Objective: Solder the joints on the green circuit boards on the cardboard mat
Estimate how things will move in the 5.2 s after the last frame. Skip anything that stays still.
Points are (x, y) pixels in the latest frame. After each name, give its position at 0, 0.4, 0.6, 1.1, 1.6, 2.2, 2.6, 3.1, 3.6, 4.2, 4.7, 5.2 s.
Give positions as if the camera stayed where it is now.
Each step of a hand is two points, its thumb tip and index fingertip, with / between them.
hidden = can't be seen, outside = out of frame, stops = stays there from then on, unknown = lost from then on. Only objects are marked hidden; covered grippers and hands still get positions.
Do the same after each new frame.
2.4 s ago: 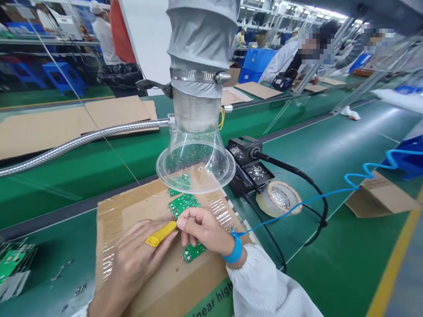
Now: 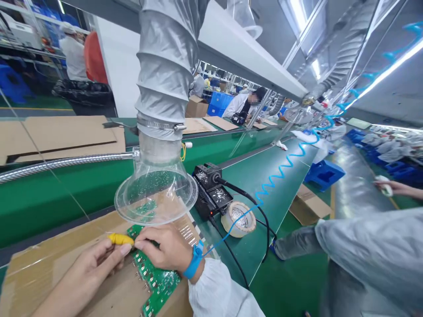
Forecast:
right hand: (135, 244)/(133, 247) (137, 244)/(140, 253) (136, 239)/(135, 247) (138, 240)/(139, 231) (140, 240)/(138, 228) (141, 242)/(136, 227) (141, 242)/(136, 227) (141, 243)/(139, 232) (141, 241)/(141, 232) unknown

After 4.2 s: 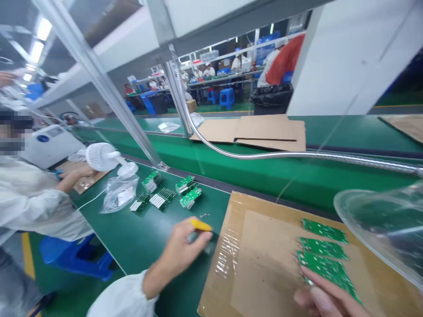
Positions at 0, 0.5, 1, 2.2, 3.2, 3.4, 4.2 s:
left hand: (209, 233)/(210, 234) (335, 292)/(314, 279) (307, 286)/(302, 290) (287, 221)/(281, 227) (310, 234)/(304, 239) (334, 249)/(327, 251) (327, 260)/(330, 260)

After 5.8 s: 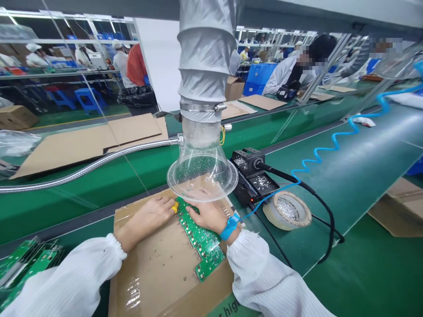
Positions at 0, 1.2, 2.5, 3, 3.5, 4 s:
batch of green circuit boards: (197, 232) (197, 232) (183, 201) stops
left hand: (171, 208)/(175, 210) (178, 200)/(175, 207) (182, 203)/(177, 207) (184, 205)/(177, 207) (188, 208)/(179, 205) (185, 221)/(178, 217)
right hand: (186, 208)/(178, 201) (189, 200)/(190, 196) (195, 213)/(198, 209) (207, 238)/(203, 221) (194, 209)/(195, 197) (215, 241)/(221, 237)

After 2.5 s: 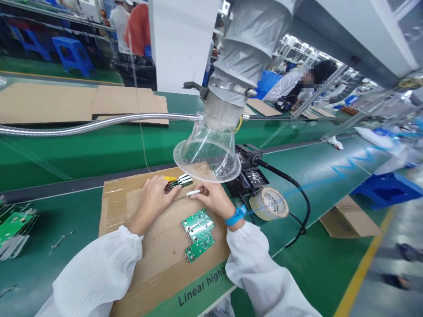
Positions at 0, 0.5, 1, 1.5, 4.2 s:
batch of green circuit boards: (180, 182) (176, 182) (180, 182) (100, 121) (100, 121)
left hand: (177, 184)/(171, 188) (178, 187)/(171, 188) (183, 190)/(172, 186) (181, 200)/(173, 196) (68, 156)/(46, 160)
right hand: (188, 195)/(192, 192) (198, 218)/(196, 203) (189, 191)/(191, 180) (205, 222)/(211, 219) (207, 184)/(204, 184)

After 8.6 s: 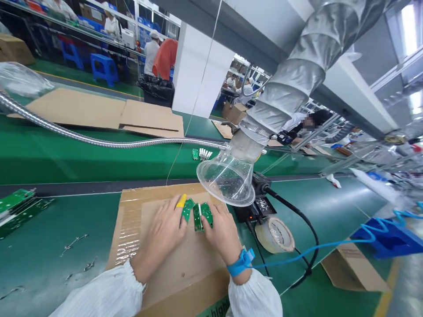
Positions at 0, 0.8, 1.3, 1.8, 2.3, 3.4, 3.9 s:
stack of green circuit boards: (203, 216) (206, 218) (209, 218) (208, 219) (190, 213) (187, 219) (193, 231)
left hand: (181, 214)/(186, 203) (194, 214)/(182, 223) (149, 198)/(132, 210) (170, 208)/(164, 204) (177, 207)/(166, 203) (176, 211)/(173, 206) (196, 217)/(195, 205)
right hand: (205, 215)/(205, 202) (215, 218)/(212, 213) (222, 223)/(214, 212) (203, 235)/(205, 208) (195, 224)/(202, 203) (191, 242)/(194, 225) (202, 265)/(196, 240)

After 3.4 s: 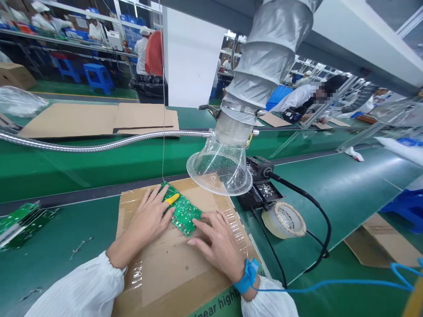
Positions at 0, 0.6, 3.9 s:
stack of green circuit boards: (185, 214) (194, 225) (194, 214)
stack of green circuit boards: (23, 224) (23, 224) (155, 203)
left hand: (175, 208)/(173, 203) (196, 211)/(195, 199) (166, 206)/(163, 197)
right hand: (191, 237)/(193, 220) (205, 258)/(196, 234) (221, 222)/(213, 216)

